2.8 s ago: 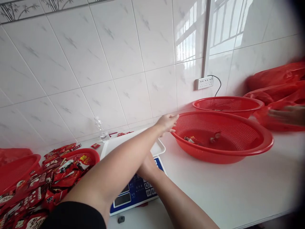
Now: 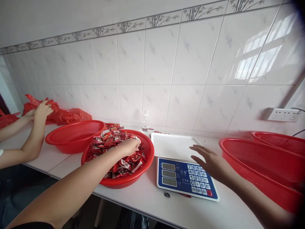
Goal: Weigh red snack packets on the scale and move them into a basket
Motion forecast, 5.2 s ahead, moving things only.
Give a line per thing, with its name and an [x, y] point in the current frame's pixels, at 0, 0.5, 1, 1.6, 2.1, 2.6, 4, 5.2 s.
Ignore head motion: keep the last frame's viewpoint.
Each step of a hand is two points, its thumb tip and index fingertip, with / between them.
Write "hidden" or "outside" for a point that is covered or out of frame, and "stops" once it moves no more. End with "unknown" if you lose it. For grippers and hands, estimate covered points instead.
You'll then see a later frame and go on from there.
red snack packet with white label: hidden hidden [158, 136] [192, 140] [184, 145] [190, 144] stops
left hand: [137, 150]/[136, 150] [142, 159]/[144, 159] [150, 135]/[150, 136] [166, 140]/[165, 138] [162, 148]/[170, 147] [142, 153]/[143, 145] [136, 138]/[136, 139] [148, 131]/[146, 133]
right hand: [192, 156]/[189, 148] [170, 155]/[166, 151] [182, 152]/[178, 150] [180, 152]/[175, 147] [173, 157]/[170, 150] [174, 155]/[170, 148] [176, 154]/[172, 149] [176, 154]/[172, 149]

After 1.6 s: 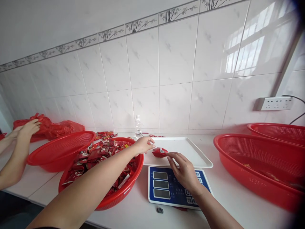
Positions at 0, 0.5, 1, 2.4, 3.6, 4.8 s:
red snack packet with white label: [160, 152] [160, 156] [166, 154] stops
small orange-red snack packet: hidden hidden hidden hidden [136, 143] [152, 146]
left hand: [155, 146]/[155, 144] [151, 155]/[160, 154] [130, 164]/[132, 154] [124, 147]/[125, 148] [136, 138]/[135, 141] [126, 148]/[127, 151]
right hand: [169, 159]/[164, 153] [163, 165]/[160, 157] [164, 163]/[161, 155] stops

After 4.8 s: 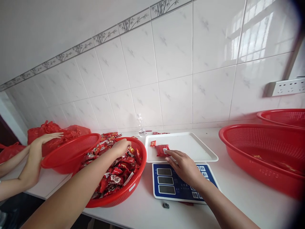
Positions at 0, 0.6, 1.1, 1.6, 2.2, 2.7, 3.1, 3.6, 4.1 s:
small red and white snack packet: hidden hidden hidden hidden hidden hidden [126, 142] [156, 141] [150, 144]
left hand: [130, 147]/[130, 150] [156, 143]/[159, 139] [162, 146]/[162, 137] [146, 136]/[146, 135] [125, 154]/[127, 151] [122, 162]/[124, 159] [122, 146]/[130, 142] [160, 143]/[161, 140] [177, 192]/[180, 187]
right hand: [168, 158]/[164, 153] [170, 155]/[166, 150] [170, 156]/[167, 153] [174, 153]/[172, 150] [173, 154]/[171, 150] [172, 155]/[170, 150] [172, 154]/[170, 150] [173, 154]/[170, 150] [171, 155]/[169, 154]

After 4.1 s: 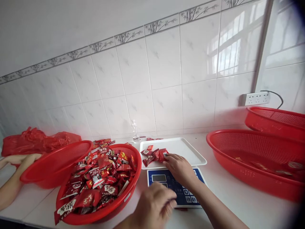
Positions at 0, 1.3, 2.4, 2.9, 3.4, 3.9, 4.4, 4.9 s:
small orange-red snack packet: [150, 148] [151, 145] [155, 172] [154, 172] [156, 174] [151, 173] [155, 177] [155, 178]
red snack packet with large lettering: [156, 155] [156, 155] [156, 155] [155, 151] [159, 146] [164, 188] [166, 194] [166, 195]
left hand: [172, 197]/[175, 192] [168, 192]/[172, 198] [158, 169]/[164, 176] [159, 170]/[162, 172] [160, 173]/[163, 173] [158, 171]/[164, 168] [165, 179]/[167, 181] [166, 182]/[169, 182]
right hand: [165, 161]/[164, 159] [153, 143]/[151, 143] [161, 161]/[153, 152] [160, 153]/[158, 153] [163, 143]/[162, 143] [159, 168]/[158, 169] [160, 153]/[156, 147] [143, 165]/[142, 150]

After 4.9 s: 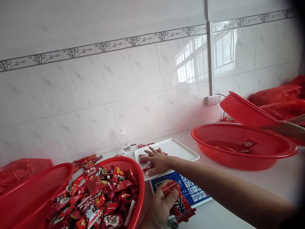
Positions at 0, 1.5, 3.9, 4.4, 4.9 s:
red snack packet with white label: [162, 153] [175, 158] hidden hidden hidden
red snack packet with large lettering: [180, 204] [165, 172] hidden hidden hidden
crimson snack packet: hidden hidden hidden [112, 178] [155, 161]
left hand: [177, 188]/[178, 188] [162, 159]/[162, 155] unknown

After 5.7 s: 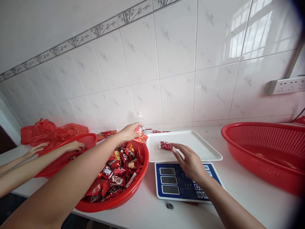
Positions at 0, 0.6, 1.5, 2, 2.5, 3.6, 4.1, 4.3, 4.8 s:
bright red snack packet: [141, 135] [161, 152] [157, 150] stops
red and gold snack packet: hidden hidden hidden hidden [118, 141] [177, 145] [174, 146] [172, 148] [172, 149]
left hand: [140, 135]/[143, 127] [165, 147]/[170, 140] [135, 144]/[133, 138] [123, 166]/[129, 157] [118, 145]/[123, 140] [141, 153]/[137, 155] unknown
right hand: [174, 150]/[169, 145] [172, 153]/[170, 148] [173, 152]/[171, 147] [172, 153]/[171, 148] [173, 153]/[171, 148] [179, 148]/[178, 138] [176, 150]/[174, 141] [175, 151]/[173, 142] [175, 153]/[172, 143]

